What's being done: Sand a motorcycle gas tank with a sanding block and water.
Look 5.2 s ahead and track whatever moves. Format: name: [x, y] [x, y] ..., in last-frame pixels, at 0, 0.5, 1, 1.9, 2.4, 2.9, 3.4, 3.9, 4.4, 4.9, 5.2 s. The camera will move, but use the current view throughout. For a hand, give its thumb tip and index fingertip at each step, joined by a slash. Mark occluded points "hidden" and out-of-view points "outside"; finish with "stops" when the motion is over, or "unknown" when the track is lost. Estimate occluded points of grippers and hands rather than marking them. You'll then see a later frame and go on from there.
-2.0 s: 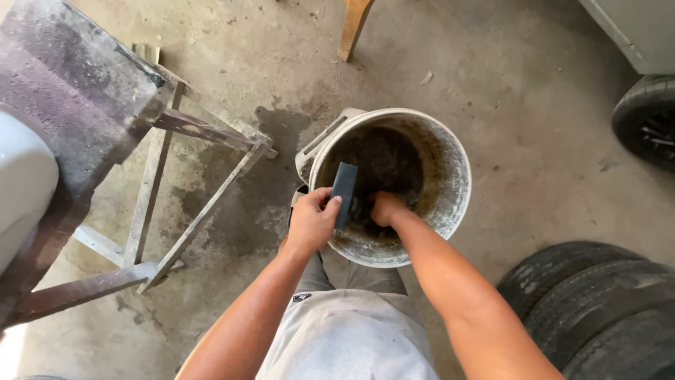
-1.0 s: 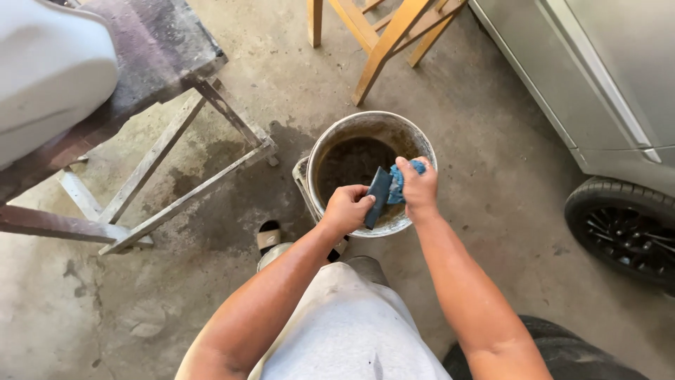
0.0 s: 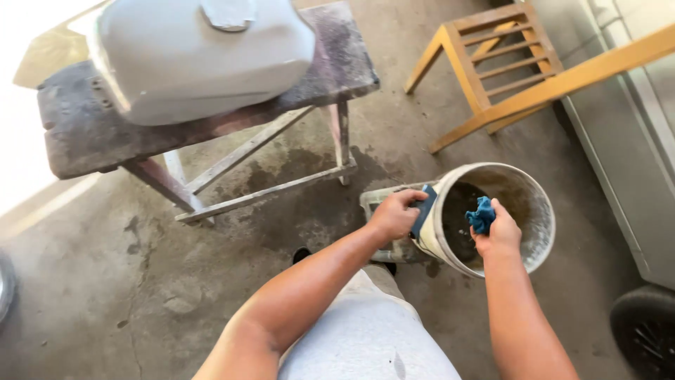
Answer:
dark sanding block: [423, 210] [275, 190] [200, 171] [162, 149] [86, 140] [62, 156] [68, 155] [76, 145] [93, 125] [105, 115] [103, 69]
blue cloth rag: [482, 215] [374, 123] [241, 87] [163, 54] [150, 99] [118, 43] [149, 50] [160, 92] [145, 7] [284, 66] [294, 3]
left hand: [417, 210]/[425, 197] [272, 194]/[272, 180] [200, 176]/[192, 163] [161, 153]/[151, 141] [83, 145]/[73, 133] [58, 160]/[53, 149] [65, 159]/[57, 147] [75, 149]/[66, 136] [92, 127]/[86, 113] [105, 120]/[98, 105] [105, 76]/[92, 59]
right hand: [497, 199]/[489, 203] [377, 110]/[385, 102] [236, 109]/[214, 80] [162, 51]/[139, 18] [168, 126]/[136, 125] [112, 72]/[104, 46] [152, 61]/[132, 37] [176, 108]/[143, 90] [135, 21]/outside [289, 75]/[291, 44] outside

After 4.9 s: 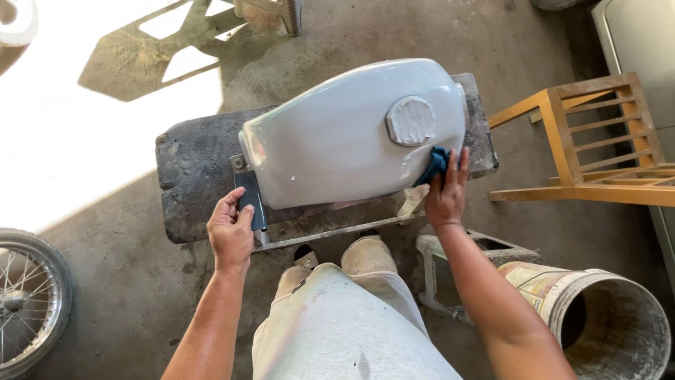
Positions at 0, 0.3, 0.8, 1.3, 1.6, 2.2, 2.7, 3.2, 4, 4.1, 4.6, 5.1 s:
dark sanding block: [250, 201] [275, 173] [296, 182] [306, 180] [280, 209] [327, 132] [357, 132] [288, 118] [299, 140] [267, 150] [283, 135] [261, 168]
blue cloth rag: [435, 168] [454, 105] [311, 120] [405, 75] [295, 118] [415, 80] [421, 80] [417, 82] [418, 82] [422, 77] [424, 72] [393, 72]
left hand: [251, 206]/[243, 189] [276, 180]/[266, 162] [301, 188]/[285, 175] [314, 186]/[276, 176] [288, 216]/[262, 207] [331, 146]/[332, 126] [384, 158]/[362, 127] [346, 118]/[293, 104] [351, 152]/[294, 130] [311, 141]/[257, 142] [333, 127]/[274, 120] [294, 165]/[251, 165]
right hand: [436, 176]/[450, 151] [460, 103]/[478, 69] [304, 138]/[287, 115] [396, 69]/[393, 77] [283, 137]/[267, 129] [421, 85]/[416, 69] [429, 84]/[426, 69] [424, 86]/[419, 70] [416, 87]/[417, 72] [412, 92]/[416, 73] [423, 76]/[420, 66] [394, 73]/[388, 60]

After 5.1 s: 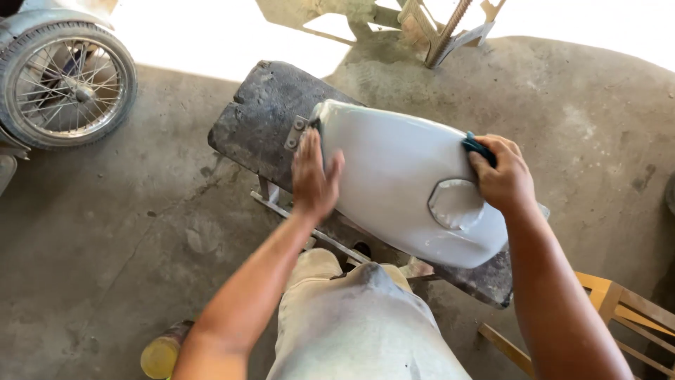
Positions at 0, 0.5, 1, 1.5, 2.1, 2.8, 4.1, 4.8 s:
dark sanding block: [314, 137] [327, 109] [325, 109] [337, 98] [349, 101] [370, 130] [341, 221] [304, 210]
blue cloth rag: [479, 149] [385, 143] [388, 140] [388, 140] [393, 141] [398, 145] [378, 170] [385, 194]
left hand: [338, 155]/[310, 129] [345, 129]/[329, 103] [340, 136]/[328, 104] [350, 142]/[339, 104] [357, 136]/[355, 99] [369, 167]/[372, 119] [368, 238]/[329, 212] [314, 207]/[295, 198]
right hand: [479, 150]/[483, 137] [369, 157]/[372, 137] [370, 152]/[376, 131] [372, 152]/[377, 131] [374, 153]/[381, 133] [376, 154]/[385, 136] [360, 183]/[360, 165] [371, 206]/[368, 190]

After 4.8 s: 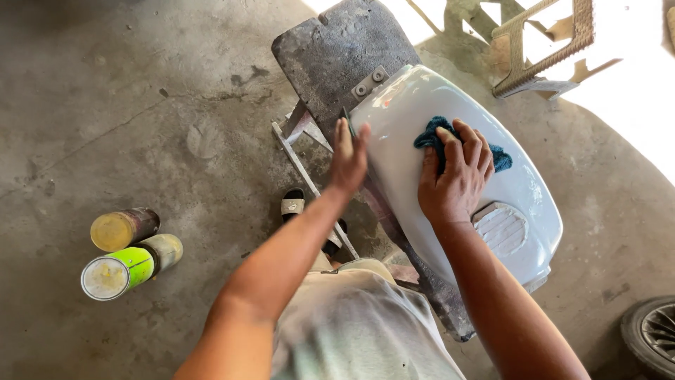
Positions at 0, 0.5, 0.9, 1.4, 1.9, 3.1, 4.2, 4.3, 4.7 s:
dark sanding block: [347, 130] [360, 166] [290, 178] [358, 103] [390, 117] [372, 96] [453, 156] [447, 121] [467, 106]
blue cloth rag: [454, 145] [432, 93] [349, 115] [456, 89] [460, 93] [466, 93] [515, 100] [516, 102] [525, 98]
left hand: [363, 129]/[341, 117] [359, 159]/[348, 145] [285, 182]/[293, 166] [371, 127]/[357, 98] [413, 175]/[393, 122] [396, 125]/[369, 88] [447, 204]/[451, 144] [444, 178]/[448, 124] [458, 138]/[473, 103]
right hand: [430, 150]/[439, 131] [401, 104]/[406, 87] [322, 150]/[331, 140] [442, 101]/[451, 81] [452, 100]/[460, 82] [457, 103]/[463, 87] [538, 102]/[525, 91] [542, 101]/[529, 89] [551, 98]/[537, 85]

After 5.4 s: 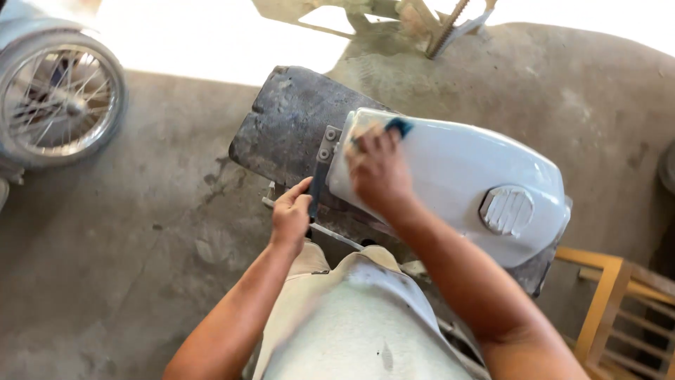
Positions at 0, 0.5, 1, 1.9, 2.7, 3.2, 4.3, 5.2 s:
dark sanding block: [315, 193] [307, 167] [303, 155] [397, 168] [526, 287] [572, 307] [541, 316] [542, 211]
blue cloth rag: [387, 134] [473, 126] [474, 218] [501, 245] [520, 284] [544, 230] [525, 130] [506, 116]
left hand: [310, 197]/[316, 180] [299, 172]/[309, 158] [297, 155]/[307, 142] [372, 180]/[398, 166] [505, 321]/[524, 252] [528, 232]/[532, 219] [513, 136]/[519, 119] [494, 131]/[504, 111]
right hand: [354, 165]/[351, 151] [448, 125]/[463, 107] [446, 224]/[460, 207] [499, 245]/[519, 242] [541, 287]/[523, 270] [594, 312]/[576, 294] [546, 314]/[545, 302] [538, 217]/[542, 213]

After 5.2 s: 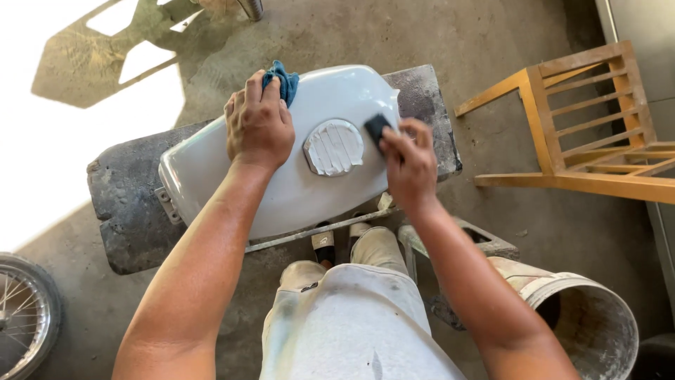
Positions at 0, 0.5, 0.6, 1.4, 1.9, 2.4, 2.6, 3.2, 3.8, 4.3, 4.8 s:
dark sanding block: [384, 137] [380, 124] [377, 94] [379, 111] [384, 104] [379, 140] [350, 90] [378, 102] [389, 134] [390, 139] [407, 160]
right hand: [384, 145]/[385, 138] [375, 141]/[385, 120] [378, 105]/[382, 89] [379, 127]/[387, 106] [385, 107]/[387, 95] [381, 161]/[374, 138] [359, 107]/[348, 87] [383, 117]/[382, 96] [388, 155]/[388, 134] [389, 157]/[392, 136] [406, 169]/[413, 150]

